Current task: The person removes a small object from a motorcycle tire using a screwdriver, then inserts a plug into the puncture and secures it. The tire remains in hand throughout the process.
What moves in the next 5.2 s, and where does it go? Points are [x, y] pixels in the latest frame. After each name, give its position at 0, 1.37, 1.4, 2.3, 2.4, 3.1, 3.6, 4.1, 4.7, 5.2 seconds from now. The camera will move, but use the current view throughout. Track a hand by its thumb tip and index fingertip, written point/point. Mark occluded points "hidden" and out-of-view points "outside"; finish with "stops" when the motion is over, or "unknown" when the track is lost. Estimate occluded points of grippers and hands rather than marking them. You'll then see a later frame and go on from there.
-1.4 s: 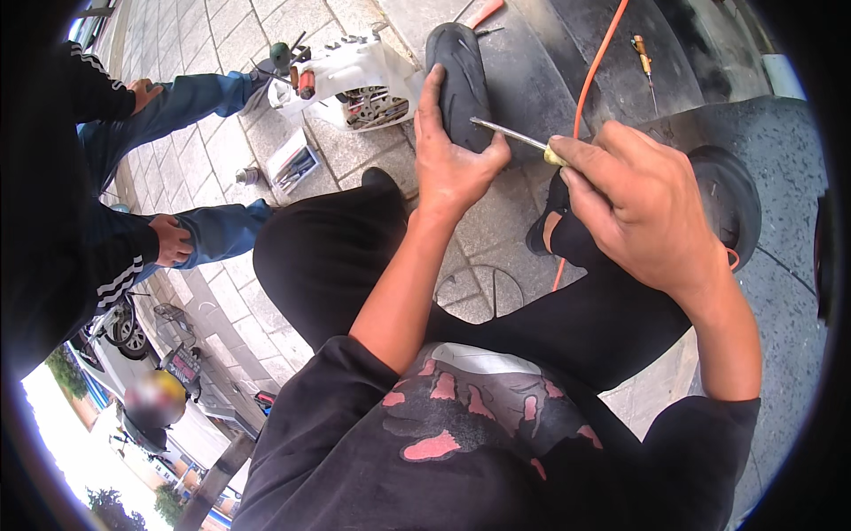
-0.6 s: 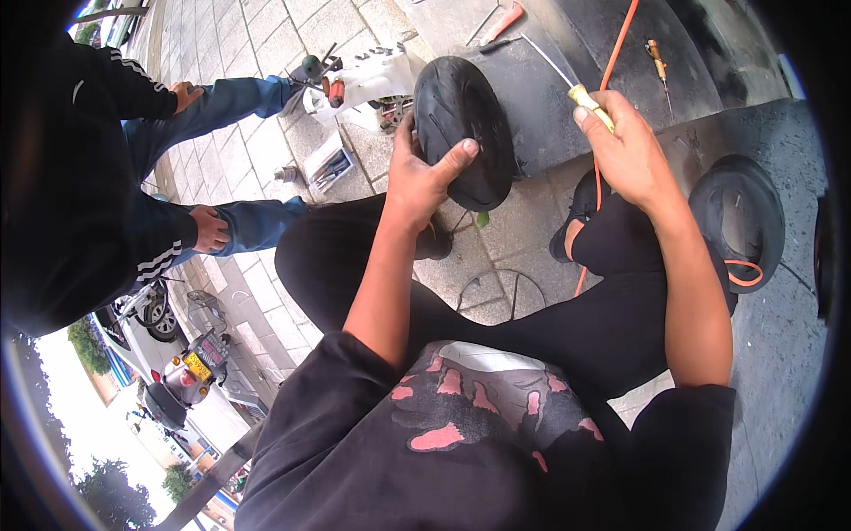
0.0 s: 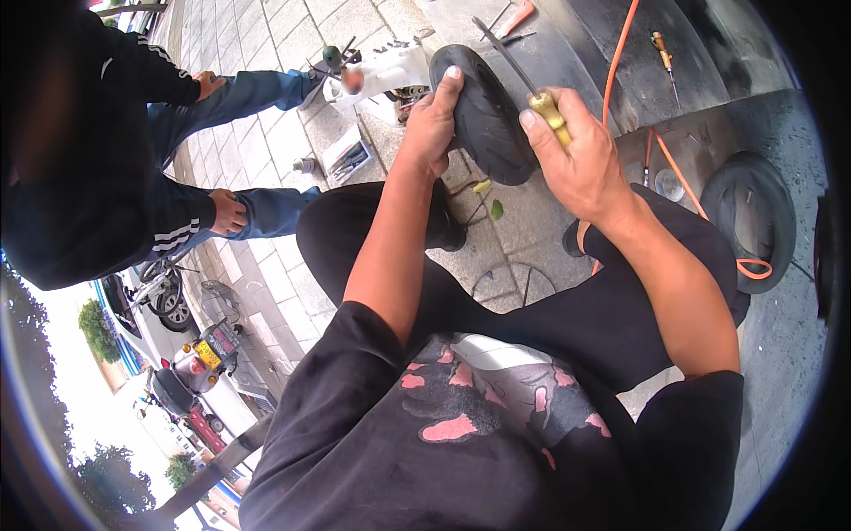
black scooter tire on rim: [485, 114] [494, 124] [499, 125] [499, 134] [500, 138] [506, 141] [508, 141] [515, 130] [524, 95] [528, 86]
yellow-handled flat screwdriver: [532, 90] [586, 146] [589, 143] [591, 97] [591, 100] [584, 108] [579, 109] [564, 111] [576, 128] [584, 155]
left hand: [453, 67]/[476, 84] [506, 119]/[500, 116] [514, 129]/[505, 121] [414, 111]/[463, 89] [416, 113]/[465, 92] [426, 114]/[472, 92] [433, 111]/[475, 94] [450, 79]/[491, 79] [551, 133]/[492, 71] [558, 120]/[499, 63]
right hand: [529, 119]/[539, 98] [565, 163]/[575, 175] [568, 159]/[581, 174] [563, 106]/[577, 129] [565, 111]/[580, 132] [562, 122]/[571, 137] [558, 122]/[569, 135] [553, 134]/[560, 128] [589, 152]/[592, 123] [612, 184]/[606, 149]

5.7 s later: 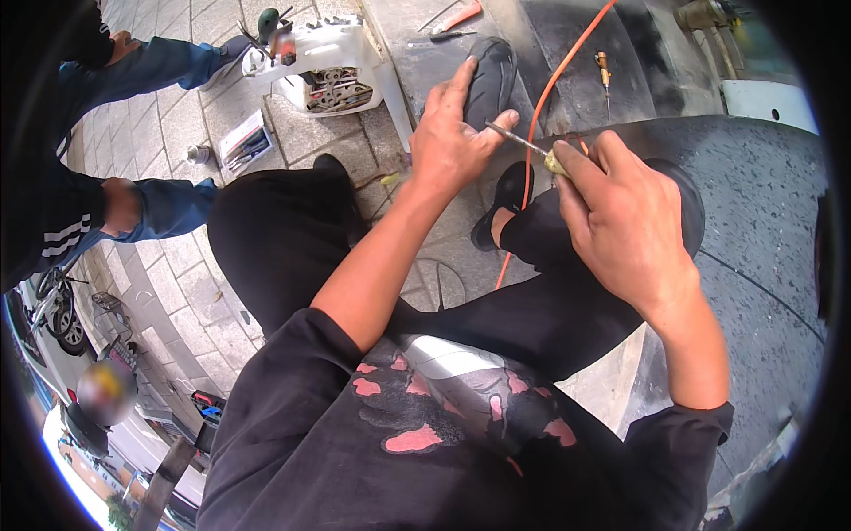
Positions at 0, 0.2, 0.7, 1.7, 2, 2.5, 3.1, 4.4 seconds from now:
black scooter tire on rim: [489, 85] [489, 87] [499, 95] [477, 91] [477, 90] [475, 92] [472, 99] [479, 116]
yellow-handled flat screwdriver: [543, 153] [533, 144] [535, 146] [581, 109] [548, 98] [496, 96] [488, 89] [531, 138]
left hand: [513, 122]/[467, 61] [516, 125]/[470, 65] [522, 132]/[483, 72] [500, 127]/[451, 67] [501, 127]/[451, 65] [491, 137]/[447, 68] [486, 147]/[451, 72] [488, 199]/[453, 122]
right hand: [570, 188]/[567, 152] [567, 192]/[564, 146] [587, 193]/[568, 148] [604, 139]/[610, 132] [561, 118]/[561, 118] [491, 140]/[505, 113] [480, 135]/[505, 107] [520, 136]/[503, 137]

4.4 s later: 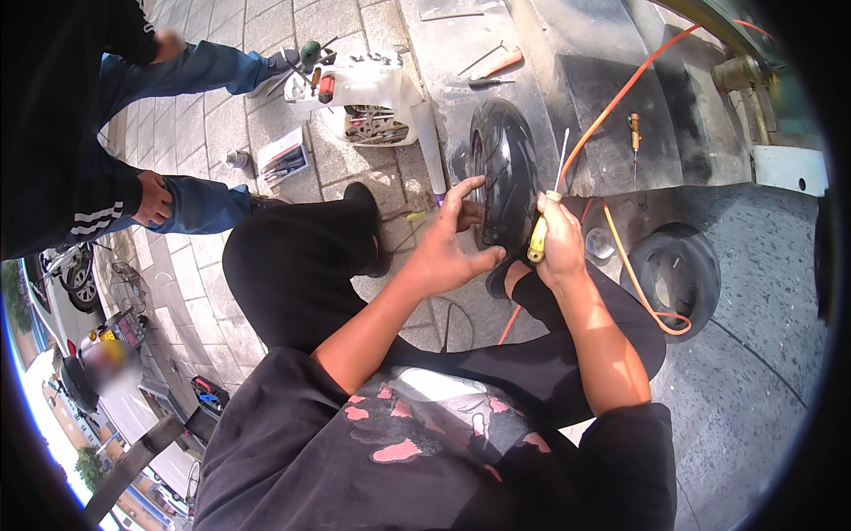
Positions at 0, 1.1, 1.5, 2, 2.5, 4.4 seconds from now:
black scooter tire on rim: [504, 173] [491, 189] [494, 160] stops
yellow-handled flat screwdriver: [552, 199] [543, 218] [558, 178] [557, 172] stops
left hand: [500, 257]/[477, 178] [512, 222]/[471, 183] [519, 208]/[492, 159] [521, 216]/[474, 161] [524, 219]/[472, 164] [527, 226]/[479, 164]
right hand: [542, 196]/[525, 195] [522, 228]/[517, 222] [511, 197]/[526, 174] [511, 178]/[527, 172] [518, 185]/[529, 173] [521, 190]/[535, 176]

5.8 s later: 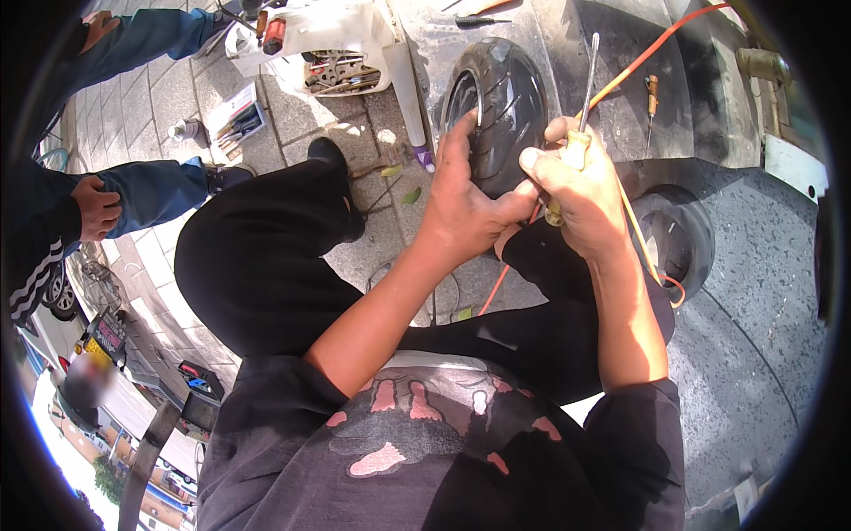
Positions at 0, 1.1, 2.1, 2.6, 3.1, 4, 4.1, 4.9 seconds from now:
black scooter tire on rim: [496, 117] [494, 114] [489, 104] [489, 101] [489, 107] [487, 103] [485, 103] [486, 114]
yellow-handled flat screwdriver: [580, 133] [576, 133] [528, 151] [513, 136] [597, 202] [549, 253] [547, 251] [536, 139]
left hand: [533, 193]/[469, 118] [528, 183]/[460, 113] [529, 188]/[463, 112] [530, 191]/[462, 110] [530, 171]/[462, 105] [525, 163]/[456, 100] [524, 163]/[455, 99] [512, 178]/[457, 113]
right hand: [530, 156]/[542, 132] [534, 145]/[532, 131] [533, 171]/[531, 147] [519, 158]/[530, 142] [572, 216]/[565, 232] [528, 269]/[519, 269] [528, 266]/[518, 265] [530, 154]/[542, 141]

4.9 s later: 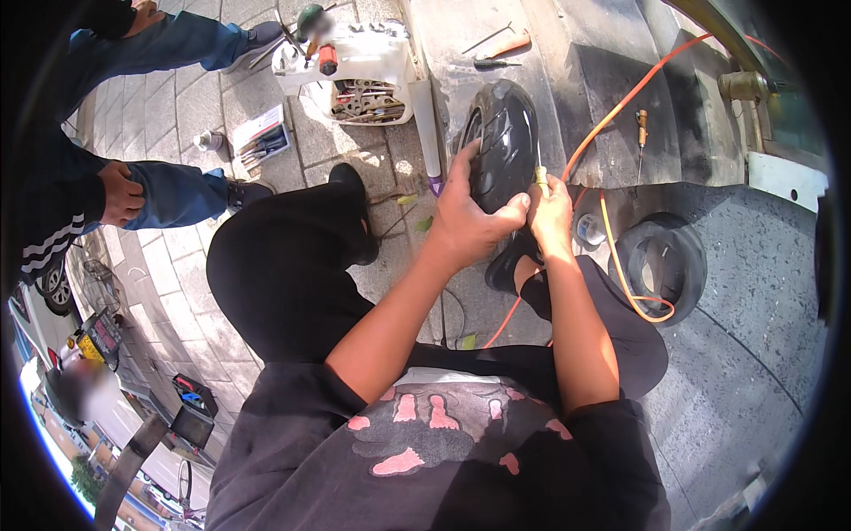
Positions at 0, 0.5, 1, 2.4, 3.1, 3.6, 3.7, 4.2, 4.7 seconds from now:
black scooter tire on rim: [501, 146] [502, 147] [517, 141] [508, 129] [534, 133] [535, 151] [525, 148] [500, 138] [499, 140]
yellow-handled flat screwdriver: [540, 173] hidden hidden hidden hidden hidden hidden hidden [538, 155]
left hand: [523, 201]/[475, 145] [522, 200]/[473, 144] [531, 187]/[478, 132] [563, 157]/[486, 113] [258, 248]/[257, 249] [265, 235]/[259, 236] [263, 235]/[261, 238] [287, 220]/[287, 223] [320, 201]/[325, 197]
right hand: [534, 186]/[545, 174] [533, 150]/[543, 151] [531, 145]/[541, 138] [531, 169]/[541, 150] [552, 166]/[555, 156] [560, 201]/[571, 175] [545, 200]/[555, 176] [488, 205]/[515, 185] [495, 227]/[533, 193]

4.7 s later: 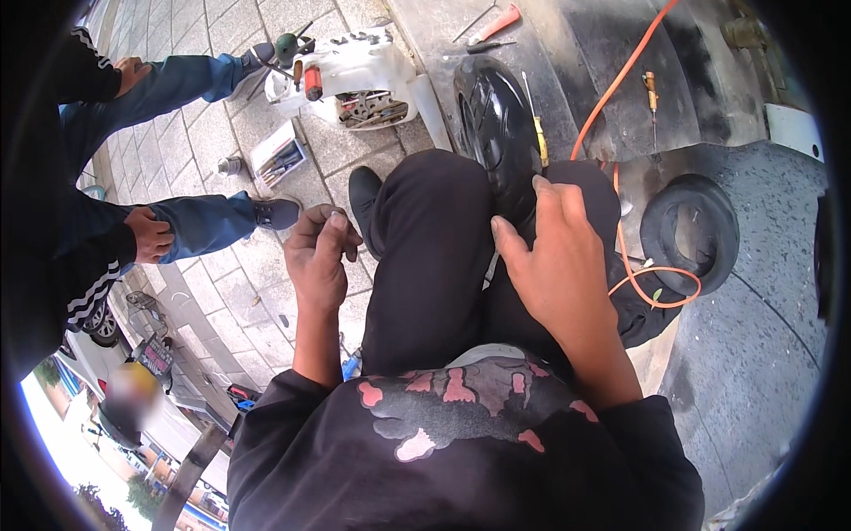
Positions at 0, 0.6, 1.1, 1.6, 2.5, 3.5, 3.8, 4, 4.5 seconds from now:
small tire repair plug: hidden [461, 260] [456, 271] [457, 297] hidden [469, 237] [481, 230] [495, 235] [507, 242]
left hand: [334, 217]/[340, 211] [437, 253]/[449, 240] [417, 253]/[455, 253] [440, 307]/[449, 292] [456, 308]/[453, 287] [462, 254]/[453, 233] [474, 250]/[467, 224] [488, 251]/[483, 228] [502, 255]/[494, 235]
right hand: [504, 222]/[540, 182] [464, 270]/[470, 256] [468, 282]/[467, 269] [477, 260]/[433, 275] [467, 280]/[447, 236] [489, 229]/[464, 246] [490, 224]/[471, 237] [500, 232]/[496, 236] [510, 238]/[507, 249]

